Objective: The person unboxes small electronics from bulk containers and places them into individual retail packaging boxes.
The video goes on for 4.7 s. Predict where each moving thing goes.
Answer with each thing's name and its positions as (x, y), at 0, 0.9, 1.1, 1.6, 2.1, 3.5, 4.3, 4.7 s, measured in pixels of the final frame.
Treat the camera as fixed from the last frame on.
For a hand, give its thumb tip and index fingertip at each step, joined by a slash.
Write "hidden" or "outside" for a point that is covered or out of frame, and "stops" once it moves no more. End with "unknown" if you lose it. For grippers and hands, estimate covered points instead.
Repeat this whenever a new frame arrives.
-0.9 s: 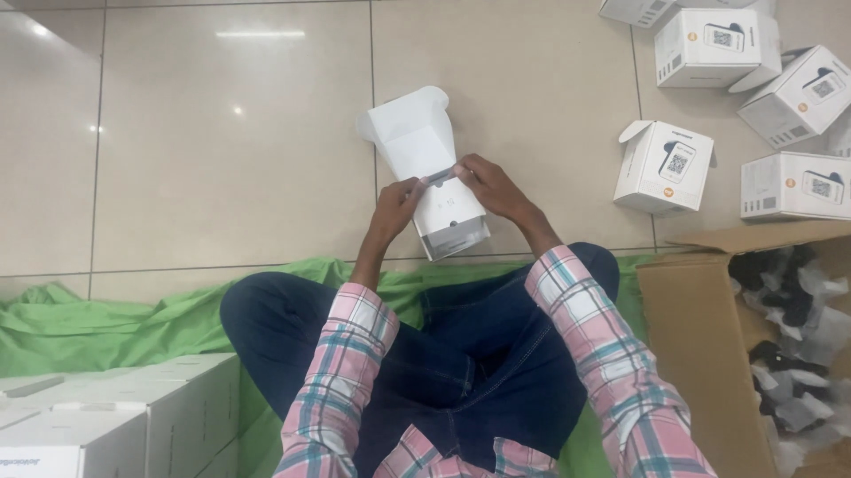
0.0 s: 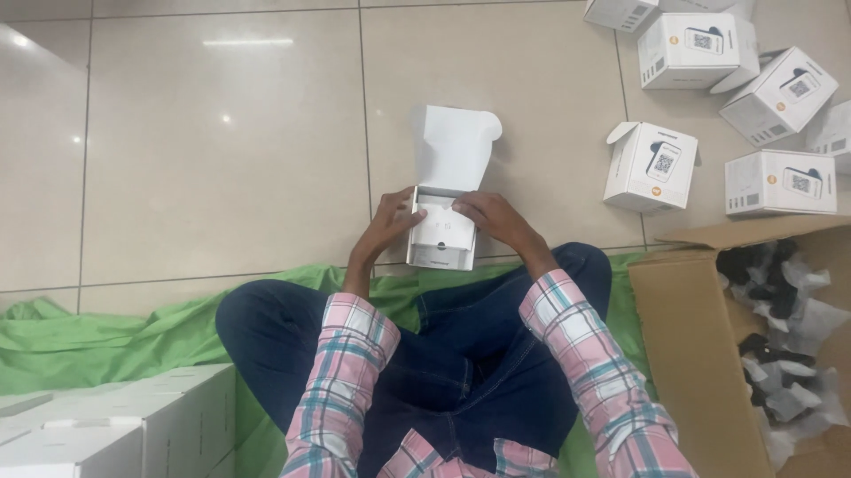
white retail box with QR device picture: (443, 228) (448, 227) (446, 225) (449, 221) (458, 222) (455, 220) (449, 228) (450, 210)
left hand: (423, 212)/(412, 189) (426, 197)/(425, 191) (425, 196)/(425, 188) (433, 213)/(408, 163) (431, 220)/(427, 182) (429, 224)/(427, 181) (398, 218)/(412, 186) (426, 249)/(411, 205)
right hand: (456, 207)/(455, 205) (446, 237)/(438, 223) (446, 237)/(438, 220) (477, 216)/(515, 173) (481, 216)/(474, 175) (481, 215)/(477, 176) (508, 223)/(479, 200) (472, 244)/(466, 208)

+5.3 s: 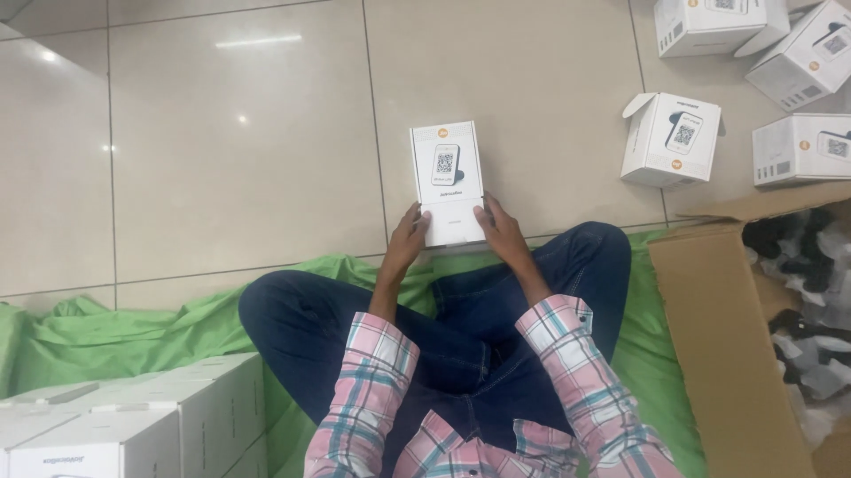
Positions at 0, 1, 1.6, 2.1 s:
white retail box with QR device picture: (448, 186) (448, 186) (452, 166) (455, 161)
left hand: (427, 214)/(418, 203) (424, 213)/(415, 198) (433, 189)/(397, 158) (429, 177)/(416, 160)
right hand: (476, 209)/(485, 186) (473, 216)/(485, 197) (490, 207)/(503, 189) (493, 195)/(495, 181)

